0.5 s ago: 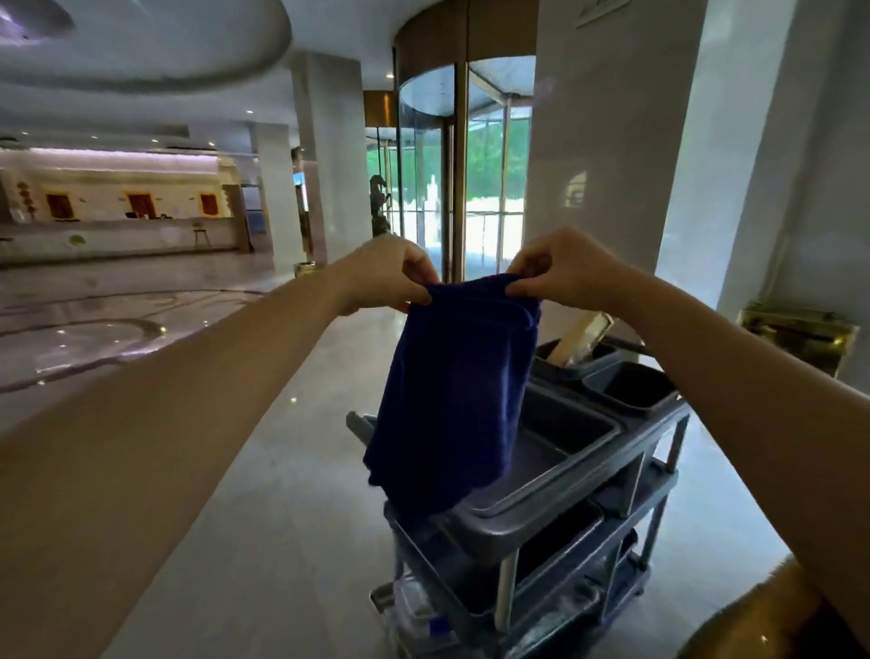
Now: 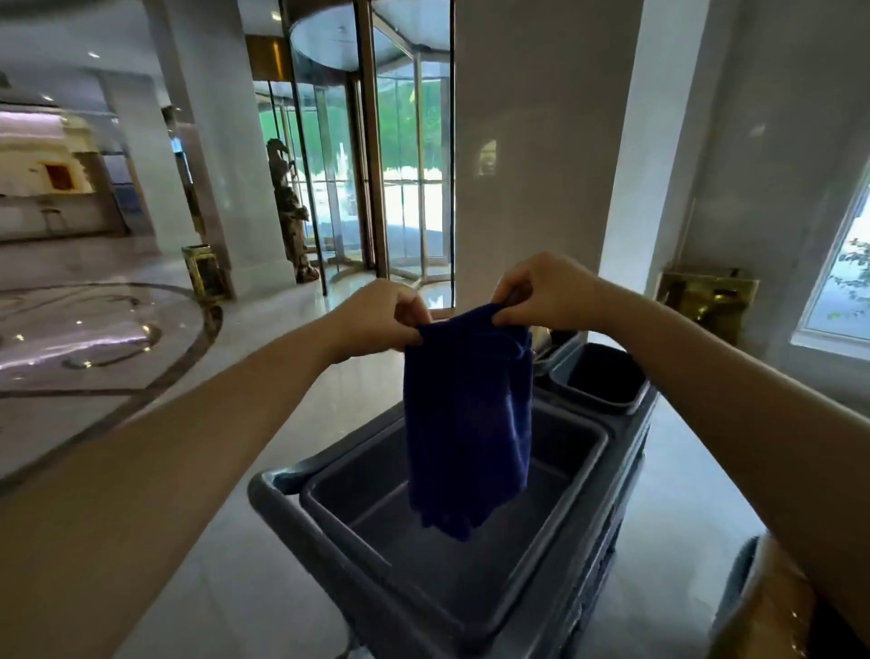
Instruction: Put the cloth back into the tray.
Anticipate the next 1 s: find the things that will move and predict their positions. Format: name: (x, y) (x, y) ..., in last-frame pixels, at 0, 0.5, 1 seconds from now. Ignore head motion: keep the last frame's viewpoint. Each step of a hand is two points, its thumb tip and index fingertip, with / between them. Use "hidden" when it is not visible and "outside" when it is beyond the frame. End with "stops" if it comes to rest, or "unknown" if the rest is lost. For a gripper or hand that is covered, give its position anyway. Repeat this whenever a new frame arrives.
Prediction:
dark blue cloth: (468, 419) (440, 482) (438, 514)
left hand: (432, 340)/(433, 334) (431, 443)/(437, 439) (436, 486)/(444, 483)
right hand: (493, 321)/(488, 317) (480, 450)/(482, 445) (479, 509)/(480, 502)

